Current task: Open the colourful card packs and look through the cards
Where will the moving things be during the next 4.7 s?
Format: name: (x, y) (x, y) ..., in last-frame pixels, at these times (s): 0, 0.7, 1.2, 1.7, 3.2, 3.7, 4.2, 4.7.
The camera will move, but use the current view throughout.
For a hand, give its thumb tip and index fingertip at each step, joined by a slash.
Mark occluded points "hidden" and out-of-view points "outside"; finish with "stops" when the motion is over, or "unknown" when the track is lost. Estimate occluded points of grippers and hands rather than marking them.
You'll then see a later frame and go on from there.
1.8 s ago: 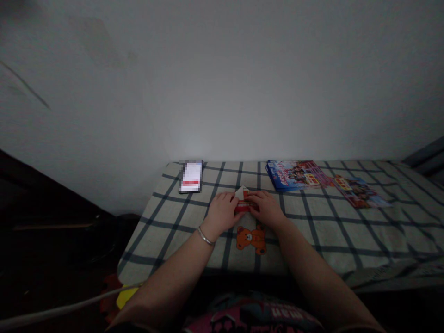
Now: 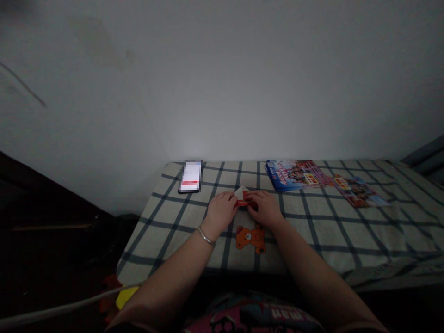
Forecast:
right hand: (249, 207)/(245, 201) (248, 207)/(245, 201) (249, 205)/(245, 200) (251, 202)/(247, 200) (252, 202)/(249, 200) (253, 202)/(249, 200) (251, 199)/(249, 197) (250, 196)/(251, 195)

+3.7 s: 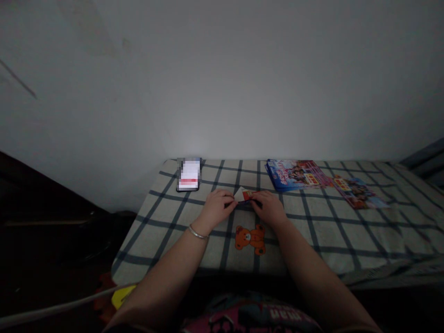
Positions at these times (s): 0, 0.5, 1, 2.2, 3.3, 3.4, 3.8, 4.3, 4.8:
left hand: (236, 202)/(236, 203) (236, 202)/(237, 200) (234, 200)/(235, 199) (234, 200)/(238, 194) (247, 213)/(250, 198) (247, 212)/(248, 196) (246, 211)/(246, 196) (245, 210)/(246, 196) (240, 206)/(241, 198)
right hand: (252, 202)/(249, 200) (250, 199)/(249, 197) (249, 196)/(250, 194) (252, 195)/(252, 194) (256, 192)/(255, 188) (253, 195)/(251, 193) (250, 201)/(244, 196) (250, 199)/(246, 196) (256, 197)/(253, 195)

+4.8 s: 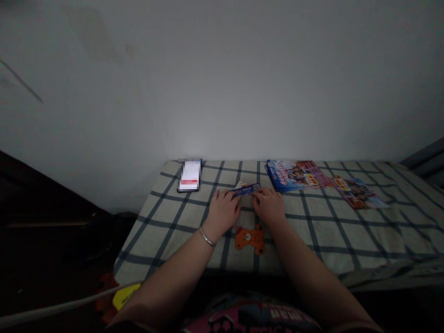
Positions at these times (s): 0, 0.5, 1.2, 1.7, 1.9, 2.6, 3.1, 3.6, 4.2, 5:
folded colourful paper pack: (245, 190) (245, 190) (246, 188) (243, 191) (242, 191) (242, 193) (244, 194) (246, 199) (246, 196) (244, 195)
left hand: (240, 206)/(241, 198) (237, 204)/(239, 200) (227, 201)/(226, 203) (239, 207)/(240, 201) (236, 203)/(234, 206) (231, 202)/(234, 190) (233, 206)/(240, 203) (234, 210)/(243, 205) (236, 210)/(242, 202) (234, 206)/(234, 199)
right hand: (256, 197)/(253, 195) (261, 195)/(258, 192) (264, 194)/(262, 192) (260, 196)/(258, 192) (262, 195)/(260, 191) (255, 198)/(255, 184) (257, 197)/(255, 185) (257, 200)/(253, 192) (256, 201)/(252, 197) (256, 201)/(252, 197)

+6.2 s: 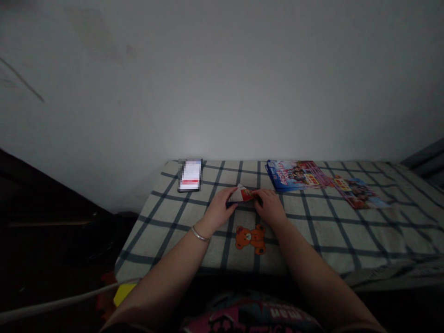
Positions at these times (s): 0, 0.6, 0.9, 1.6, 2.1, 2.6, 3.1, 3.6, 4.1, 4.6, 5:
left hand: (235, 204)/(238, 189) (234, 205)/(240, 198) (233, 204)/(238, 191) (233, 204)/(239, 191) (233, 204)/(239, 189) (231, 200)/(236, 196) (230, 201)/(237, 199) (239, 208)/(244, 204) (239, 210)/(246, 205) stops
right hand: (256, 200)/(252, 195) (256, 199)/(252, 196) (256, 199)/(252, 196) (255, 199)/(252, 197) (256, 198)/(252, 197) (255, 199)/(252, 197) (252, 203)/(247, 201) (250, 204)/(246, 204) (251, 202)/(248, 202) stops

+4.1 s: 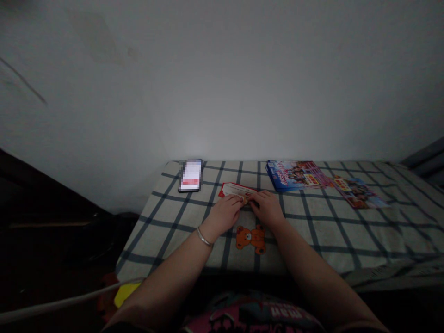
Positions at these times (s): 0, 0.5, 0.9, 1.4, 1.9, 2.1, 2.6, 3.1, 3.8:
left hand: (239, 211)/(246, 205) (240, 211)/(247, 206) (241, 212)/(248, 207) (241, 213)/(248, 206) (242, 213)/(248, 206) (242, 213)/(248, 206) (242, 213)/(248, 206) (250, 217)/(251, 205) (241, 215)/(246, 209)
right hand: (251, 202)/(248, 202) (250, 201)/(249, 200) (250, 200)/(248, 200) (251, 198)/(251, 194) (251, 201)/(253, 185) (252, 200)/(256, 181) (258, 197)/(254, 178) (256, 198)/(256, 180) (254, 200)/(245, 193)

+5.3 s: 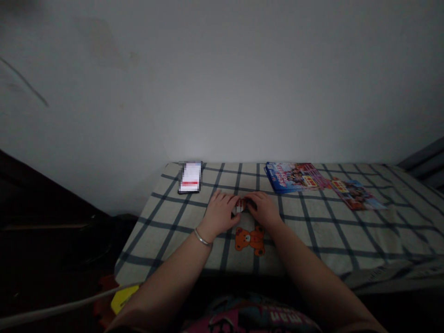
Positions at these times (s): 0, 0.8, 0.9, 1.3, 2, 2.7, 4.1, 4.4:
left hand: (240, 214)/(241, 198) (242, 211)/(239, 205) (242, 210)/(238, 206) (241, 207)/(236, 207) (238, 206)/(238, 204) (236, 208)/(247, 197) (235, 204)/(238, 196) (232, 200)/(230, 193)

